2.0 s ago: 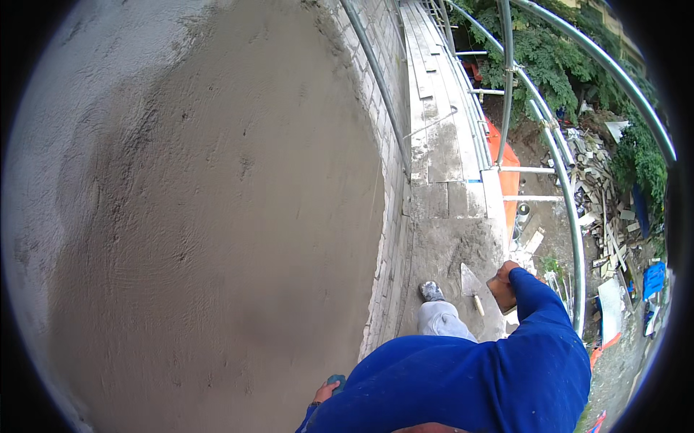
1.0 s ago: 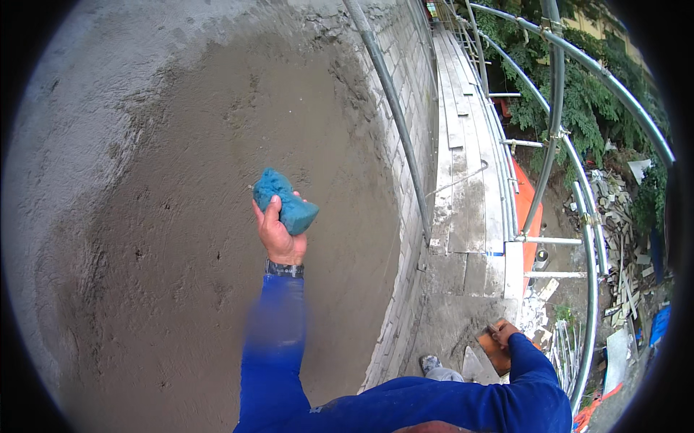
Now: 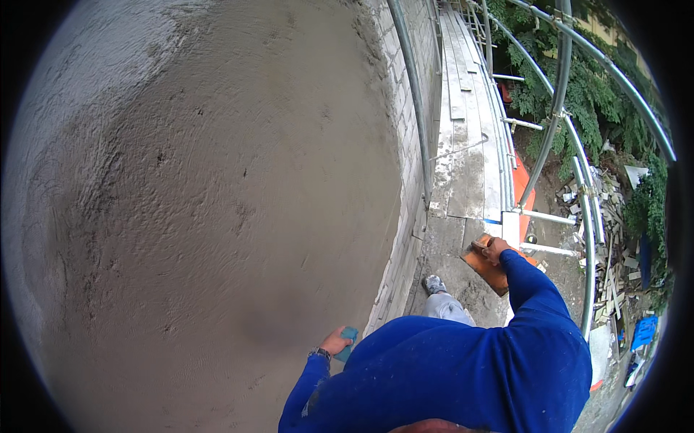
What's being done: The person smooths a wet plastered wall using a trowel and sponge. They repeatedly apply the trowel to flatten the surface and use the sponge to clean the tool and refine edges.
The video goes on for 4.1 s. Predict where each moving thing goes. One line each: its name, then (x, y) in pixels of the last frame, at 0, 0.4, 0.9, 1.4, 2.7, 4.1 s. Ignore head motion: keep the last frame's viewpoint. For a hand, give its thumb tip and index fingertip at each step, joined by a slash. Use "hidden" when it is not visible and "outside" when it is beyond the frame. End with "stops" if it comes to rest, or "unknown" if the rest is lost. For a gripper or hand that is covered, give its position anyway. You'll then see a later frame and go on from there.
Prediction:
blue sponge: (346, 343) (397, 213) (402, 203) (367, 158) (389, 176) (342, 331)
orange plastering float trowel: (493, 263) (491, 255) (493, 239) (473, 230) (438, 193) (343, 81)
left hand: (352, 341)/(349, 330) (400, 216)/(408, 200) (403, 203)/(406, 193) (370, 156)/(360, 147) (391, 173)/(387, 166) (347, 332)/(335, 331)
right hand: (484, 251)/(490, 253) (484, 245)/(488, 242) (487, 233)/(490, 228) (470, 222)/(474, 219) (440, 191)/(440, 190) (349, 80)/(350, 77)

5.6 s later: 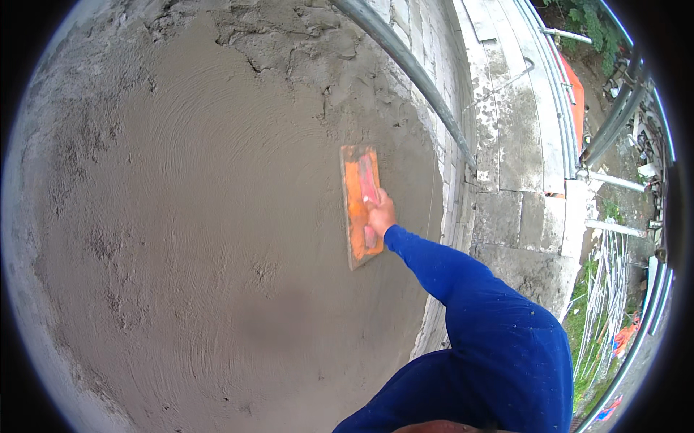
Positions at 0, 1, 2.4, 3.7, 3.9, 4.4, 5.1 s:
blue sponge: hidden (378, 383) (382, 376) (387, 383) (382, 383) (390, 377) (392, 373)
orange plastering float trowel: (363, 204) (379, 163) (353, 155) (388, 208) (342, 224) (352, 231) (305, 248)
right hand: (367, 196)/(369, 187) (381, 152)/(383, 148) (360, 152)/(366, 145) (390, 198)/(390, 198) (347, 226)/(351, 217) (355, 234)/(356, 230) (313, 255)/(317, 248)

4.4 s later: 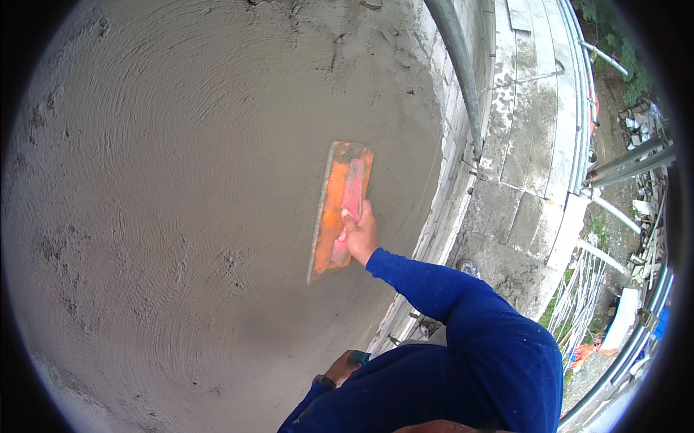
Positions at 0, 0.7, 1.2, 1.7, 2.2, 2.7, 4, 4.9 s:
blue sponge: (359, 358) (362, 355) (358, 363) (345, 379) (339, 384) (354, 377) (400, 317) (456, 212)
orange plastering float trowel: (343, 206) (287, 224) (322, 215) (306, 210) (244, 241) (238, 270) (466, 224) (475, 190)
left hand: (363, 365)/(361, 354) (365, 359)/(364, 347) (361, 371)/(360, 359) (350, 385)/(347, 375) (345, 391)/(343, 382) (357, 384)/(355, 374) (399, 314)/(396, 302) (459, 208)/(450, 199)
right hand: (347, 210)/(348, 204) (295, 234)/(301, 225) (326, 223)/(330, 216) (310, 204)/(318, 197) (240, 233)/(251, 217) (256, 286)/(264, 274) (457, 211)/(460, 197) (463, 184)/(462, 180)

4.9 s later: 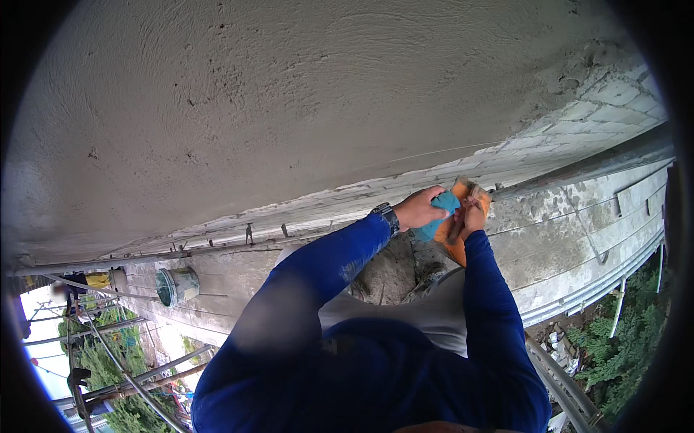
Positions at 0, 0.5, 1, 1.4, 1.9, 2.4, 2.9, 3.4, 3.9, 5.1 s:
blue sponge: (437, 212) (434, 211) (445, 208) (443, 187) (455, 165) (431, 177) (418, 206) (425, 206) (416, 199) (419, 237)
orange plastering float trowel: (464, 219) (463, 200) (469, 197) (471, 194) (476, 195) (472, 191) (470, 191) (467, 191) (470, 191) (478, 196)
left hand: (445, 214)/(447, 195) (437, 213)/(450, 201) (449, 205)/(461, 189) (447, 183)/(446, 167) (464, 161)/(458, 142) (434, 171)/(428, 157) (425, 200)/(423, 189) (431, 207)/(436, 191) (420, 195)/(422, 178) (428, 234)/(437, 228)
right hand: (464, 200)/(466, 196) (465, 178)/(463, 177) (468, 179)/(468, 177) (470, 175)/(470, 175) (476, 176)/(487, 166) (470, 173)/(481, 163) (469, 171)/(476, 164) (467, 171)/(476, 162) (471, 169)/(475, 165) (475, 177)/(488, 173)

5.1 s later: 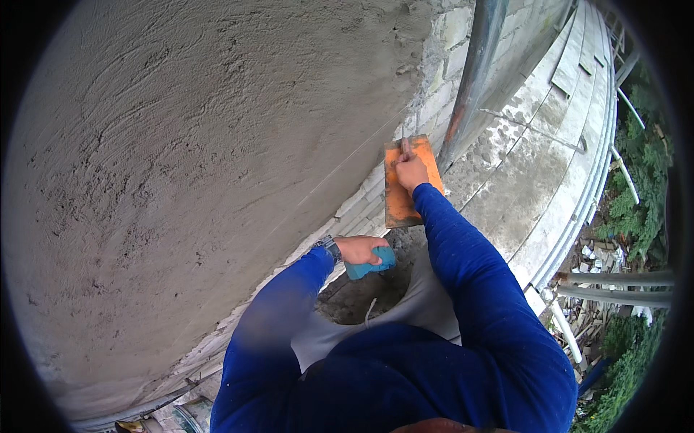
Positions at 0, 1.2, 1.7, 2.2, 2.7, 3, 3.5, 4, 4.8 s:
blue sponge: (372, 263) (378, 231) (384, 233) (388, 236) (390, 260) (378, 237) (333, 234) (306, 263) (279, 281)
orange plastering float trowel: (411, 181) (437, 199) (441, 201) (446, 203) (442, 202) (439, 197) (425, 184) (325, 101) (229, 97)
left hand: (379, 254)/(388, 242) (384, 224)/(395, 214) (388, 229)/(394, 216) (399, 226)/(396, 216) (401, 257)/(400, 246) (390, 227)/(384, 226) (335, 222)/(327, 216) (306, 256)/(301, 245) (279, 273)/(276, 268)
right hand: (394, 164)/(406, 150) (421, 176)/(421, 171) (422, 181)/(420, 174) (426, 186)/(425, 177) (420, 190)/(422, 191) (418, 187)/(420, 186) (417, 174)/(427, 159) (331, 131)/(338, 118) (245, 127)/(256, 112)

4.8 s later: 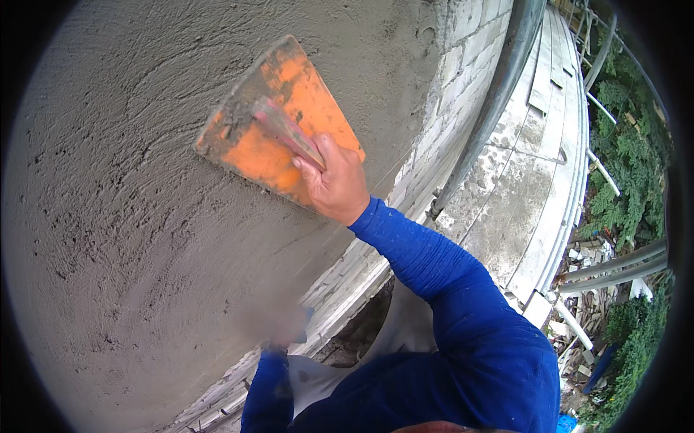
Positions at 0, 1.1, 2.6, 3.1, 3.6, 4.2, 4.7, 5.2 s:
blue sponge: (303, 323) (301, 323) (296, 353) (289, 363) (290, 356) (285, 359) (294, 361) (297, 352)
orange plastering float trowel: (284, 128) (347, 101) (393, 115) (367, 153) (361, 168) (370, 179) (363, 157) (372, 138)
left hand: (302, 314)/(297, 310) (301, 315)/(296, 309) (297, 345)/(294, 343) (288, 355)/(285, 352) (288, 349)/(289, 346) (284, 352)/(284, 348) (292, 354)/(293, 350) (295, 344)/(294, 339)
right hand: (302, 161)/(314, 146) (356, 119)/(366, 110) (395, 127)/(403, 124) (372, 151)/(377, 153) (367, 167)/(369, 167) (376, 174)/(376, 174) (367, 165)/(371, 163) (375, 146)/(381, 144)

